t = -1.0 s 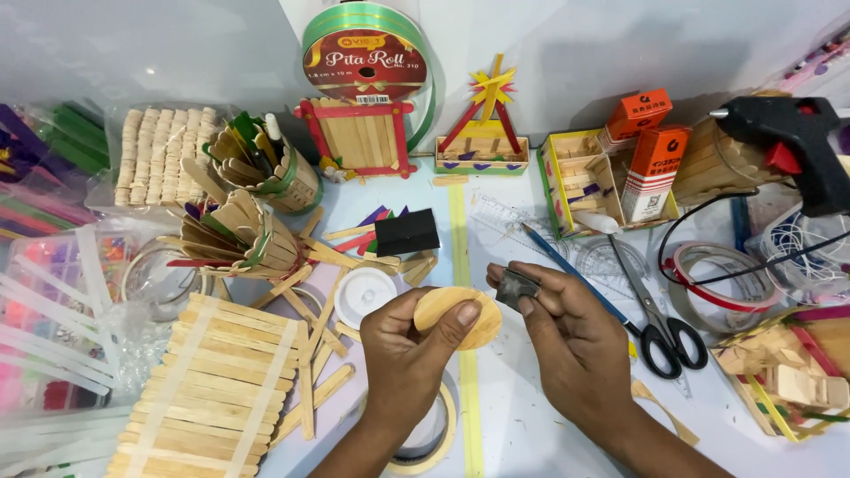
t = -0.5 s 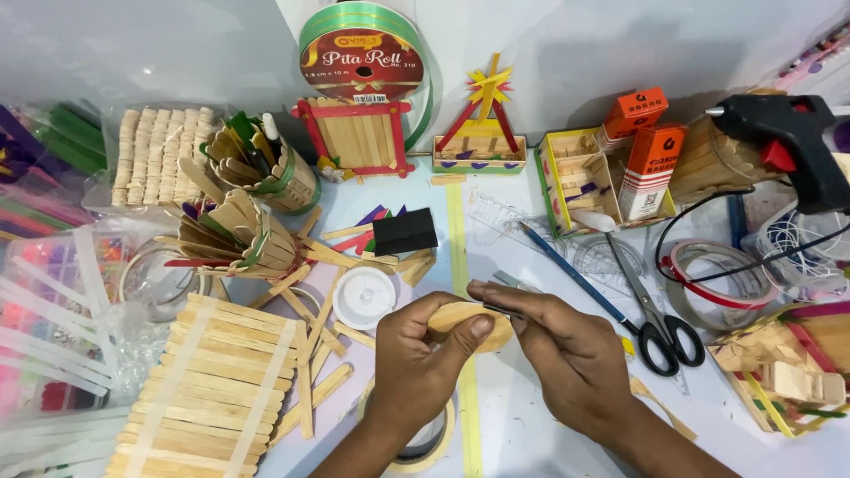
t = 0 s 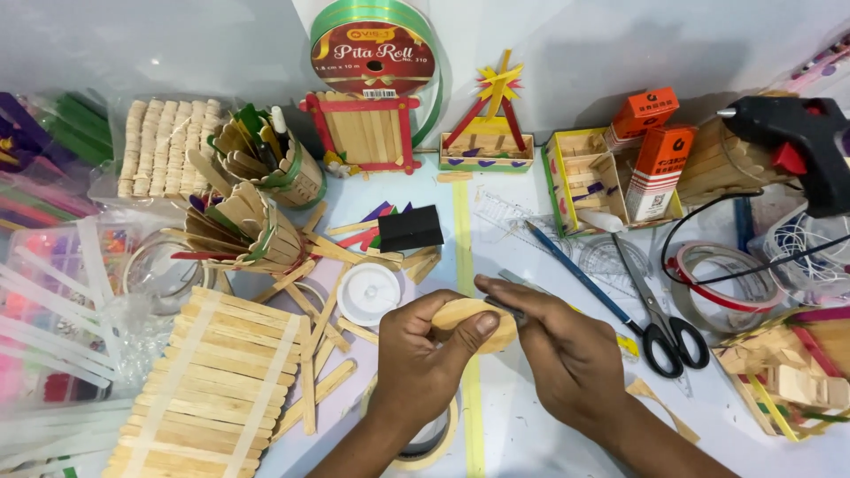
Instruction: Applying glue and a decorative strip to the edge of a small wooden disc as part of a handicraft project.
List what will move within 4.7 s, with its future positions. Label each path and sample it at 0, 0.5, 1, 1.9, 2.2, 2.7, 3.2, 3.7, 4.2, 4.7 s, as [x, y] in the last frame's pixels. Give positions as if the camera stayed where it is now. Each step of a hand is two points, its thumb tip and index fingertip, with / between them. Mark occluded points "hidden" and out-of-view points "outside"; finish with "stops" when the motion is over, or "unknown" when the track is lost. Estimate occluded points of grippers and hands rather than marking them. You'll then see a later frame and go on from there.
small round wooden disc: [474, 324] [477, 323] [477, 342] [475, 346] [476, 345] [471, 325] [484, 337] [471, 318] [448, 312] [452, 329]
folded dark grey sandpaper piece: [506, 309] [527, 287] [504, 308] [500, 311] [497, 304] [523, 283] [533, 298] [529, 308] [501, 311] [503, 335]
left hand: [493, 317]/[487, 323] [497, 322]/[494, 308] [496, 324]/[487, 325] [498, 325]/[490, 322] [499, 321]/[491, 322] [480, 323]/[477, 318] [480, 336]/[483, 338] [484, 324]/[474, 312] [467, 299]/[455, 290] [468, 304]/[480, 277]
right hand: [526, 317]/[494, 290] [542, 292]/[518, 267] [517, 321]/[496, 293] [521, 323]/[497, 295] [519, 316]/[496, 290] [538, 292]/[521, 267] [547, 304]/[527, 288] [539, 318]/[525, 287] [508, 333]/[507, 296] [500, 334]/[471, 324]

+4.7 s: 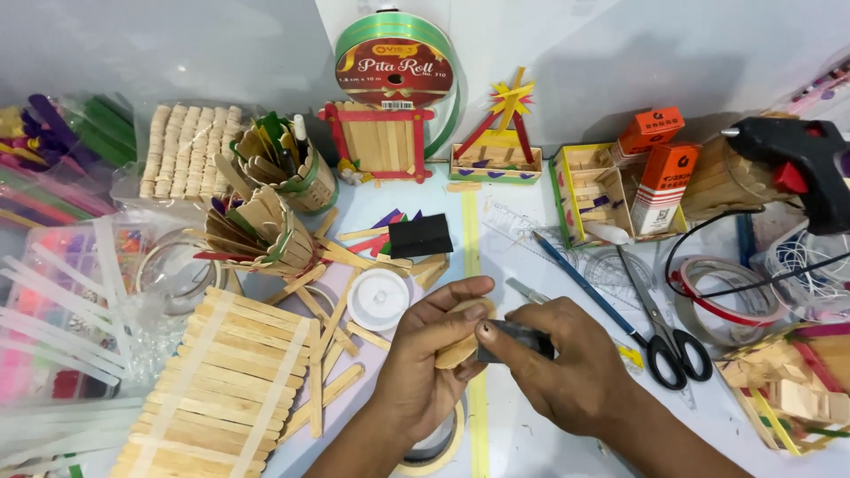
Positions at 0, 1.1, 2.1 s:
left hand: [480, 310]/[491, 284] [475, 310]/[480, 270] [474, 310]/[479, 270]
right hand: [510, 341]/[484, 330] [487, 345]/[478, 309] [495, 344]/[488, 306]

